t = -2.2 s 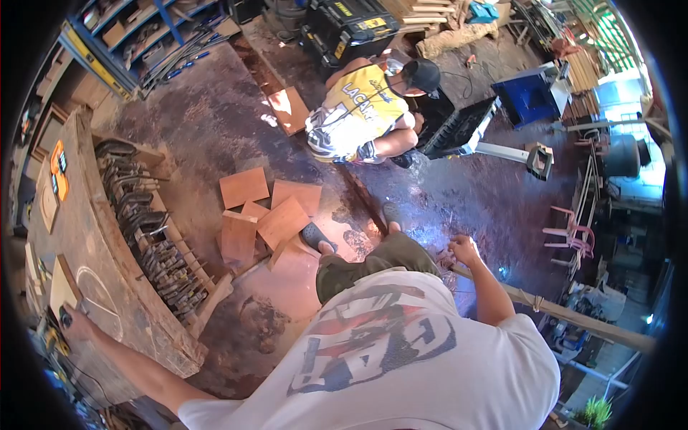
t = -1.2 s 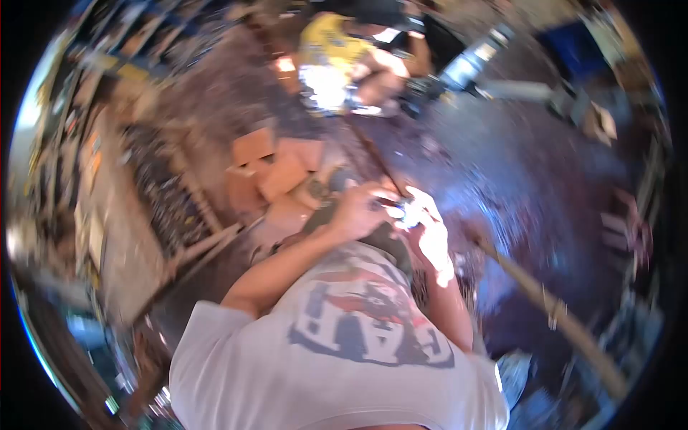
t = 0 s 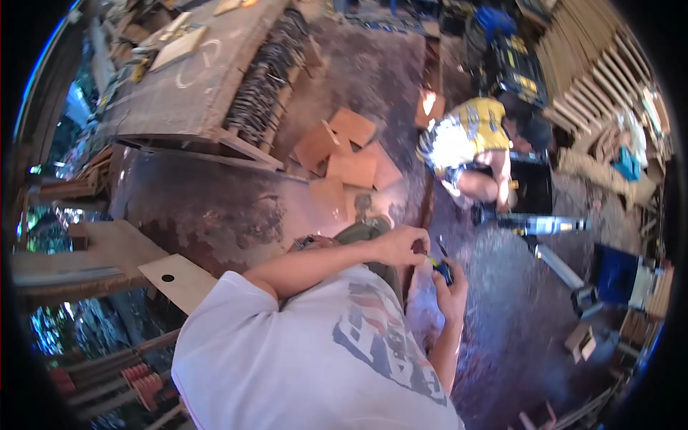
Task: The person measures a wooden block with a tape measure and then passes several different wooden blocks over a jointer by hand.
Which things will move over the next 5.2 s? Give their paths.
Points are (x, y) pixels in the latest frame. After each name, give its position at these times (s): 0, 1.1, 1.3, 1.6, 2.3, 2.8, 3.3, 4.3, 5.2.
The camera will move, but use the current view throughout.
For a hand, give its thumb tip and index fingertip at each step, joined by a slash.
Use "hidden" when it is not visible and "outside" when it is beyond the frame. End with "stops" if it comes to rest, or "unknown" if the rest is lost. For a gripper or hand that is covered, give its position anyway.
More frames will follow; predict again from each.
blue and black tape measure: (444, 272) (182, 146) (174, 103) (167, 74) (165, 74) (165, 74) (165, 74) hidden hidden
yellow and black tape measure: hidden hidden (108, 97) (108, 97) (116, 93) (108, 97) (104, 196) (285, 415) (549, 396)
left hand: (425, 262)/(424, 251) (140, 235)/(143, 232) (130, 206)/(132, 203) (106, 172)/(107, 171) (121, 87)/(119, 91) (109, 93)/(112, 95) (106, 204)/(111, 188) (431, 355)/(462, 337) (630, 321)/(635, 316)
right hand: (436, 273)/(444, 260) (173, 153)/(182, 138) (168, 110)/(174, 98) (163, 79)/(165, 69) (133, 141)/(130, 131) (133, 196)/(133, 198) (105, 195)/(117, 193) (285, 381)/(310, 387) (548, 397)/(546, 395)

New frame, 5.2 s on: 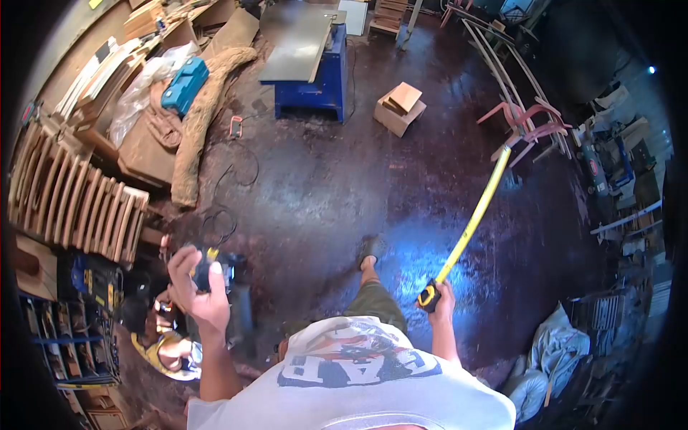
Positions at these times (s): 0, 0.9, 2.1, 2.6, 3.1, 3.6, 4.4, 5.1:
yellow and black tape measure: (429, 297) (416, 40) outside outside outside outside outside outside
left hand: (213, 265)/(197, 255) (370, 2)/outside outside/(320, 2) (327, 0)/(322, 3) outside/(329, 4) (331, 1)/(330, 6) outside/(336, 1) (339, 2)/(342, 9)
right hand: (436, 285)/(437, 277) (412, 40)/(410, 39) outside outside outside outside outside outside

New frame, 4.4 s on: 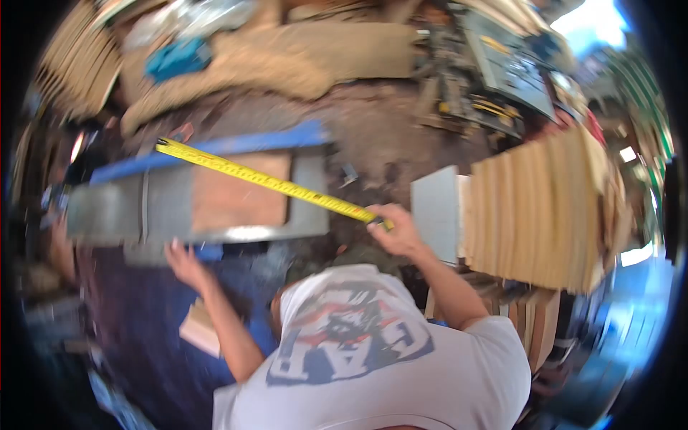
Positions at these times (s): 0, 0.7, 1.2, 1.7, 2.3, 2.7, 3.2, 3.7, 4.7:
yellow and black tape measure: (383, 224) (499, 86) (500, 69) stops
short reddish wooden block: (241, 193) (246, 220) (314, 196) (367, 135) (376, 100) stops
long reddish wooden block: hidden hidden hidden hidden hidden (577, 323) (553, 334) (560, 354) (289, 208)
left hand: (174, 243)/(171, 239) (222, 242)/(218, 250) (296, 225)/(264, 251) (382, 99)/(368, 114) (398, 176)/(373, 172) (471, 255)/(461, 241) (545, 316)/(541, 301) (545, 349)/(558, 318) (235, 192)/(205, 195)
right hand: (372, 227)/(371, 209) (490, 77)/(500, 82) (492, 66)/(504, 63) (475, 111)/(488, 107) (450, 229)/(454, 221) (548, 325)/(549, 324) (539, 359)/(531, 362) (559, 376)/(555, 372) (337, 196)/(339, 186)

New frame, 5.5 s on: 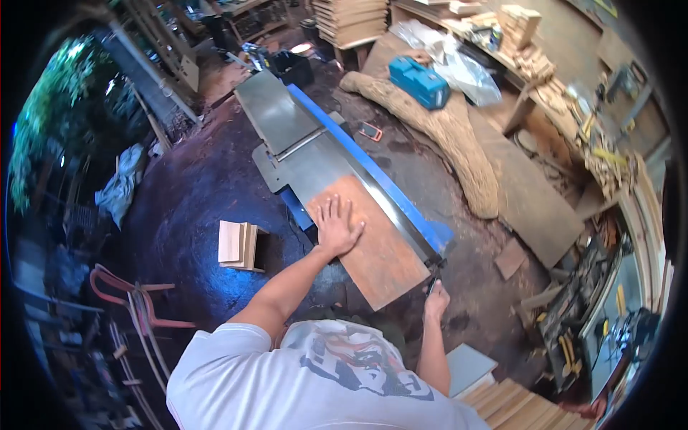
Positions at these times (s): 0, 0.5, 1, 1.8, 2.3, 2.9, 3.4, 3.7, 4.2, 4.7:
long reddish wooden block: (368, 241) (362, 241) (372, 246) (317, 210) (317, 201) (335, 196) (308, 195) (303, 187) (287, 164) (283, 154)
left hand: (361, 224)/(346, 201) (361, 220)/(345, 197) (361, 224)/(348, 201) (354, 220)/(342, 200) (298, 240)/(295, 235) (304, 233)/(305, 229) (349, 191)/(335, 176) (347, 181)/(328, 164) (331, 161)/(314, 145) (326, 154)/(309, 139)
right hand: (436, 280)/(431, 284) (441, 278)/(424, 274) (429, 285)/(435, 287) (372, 263)/(379, 239) (356, 235)/(359, 217) (359, 239)/(364, 219) (362, 247)/(361, 227) (354, 234)/(351, 212) (333, 206)/(327, 193) (327, 194)/(321, 184)

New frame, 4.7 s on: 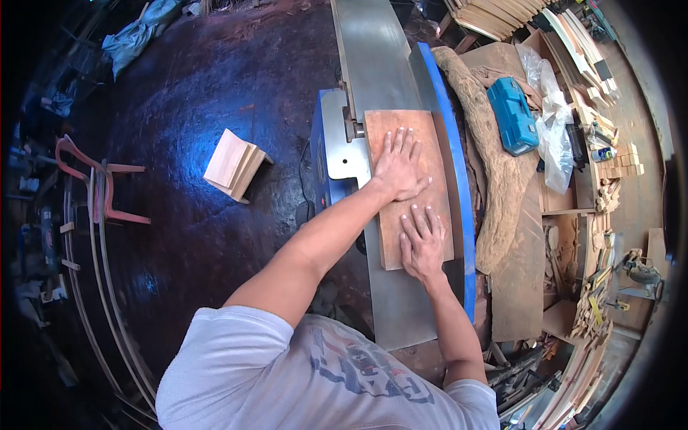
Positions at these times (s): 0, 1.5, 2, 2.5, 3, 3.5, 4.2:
long reddish wooden block: (410, 187) (393, 95) (388, 77) (375, 47) (336, 44) (216, 121) (417, 285)
left hand: (428, 177)/(415, 138) (406, 80)/(393, 53) (403, 66)/(390, 41) (369, 31)/(345, 17) (319, 23)/(313, 44) (243, 132)/(299, 142) (392, 300)/(381, 269)

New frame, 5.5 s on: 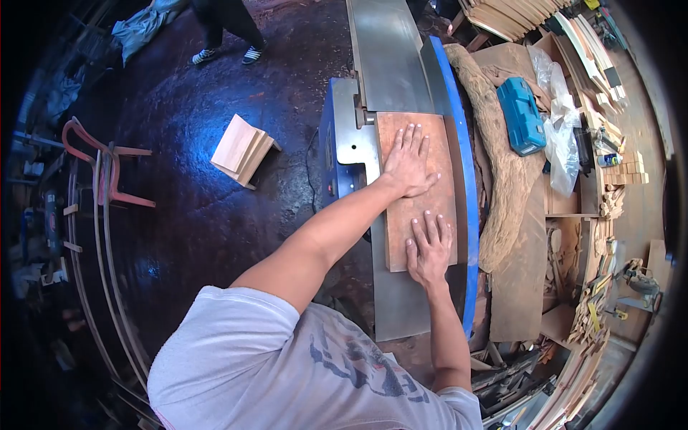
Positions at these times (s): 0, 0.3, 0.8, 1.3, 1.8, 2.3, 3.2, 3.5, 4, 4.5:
long reddish wooden block: (417, 189) (418, 186) (416, 181) (416, 174) (415, 160) (412, 137) (406, 103) (405, 95) (403, 81) (398, 64)
right hand: (411, 241)/(414, 221) (412, 237)/(416, 218) (413, 229)/(415, 211) (412, 220)/(414, 203) (411, 205)/(412, 186) (408, 178)/(407, 160) (403, 134)/(402, 117) (400, 123)/(400, 106) (396, 106)/(397, 89) (394, 91)/(393, 75)

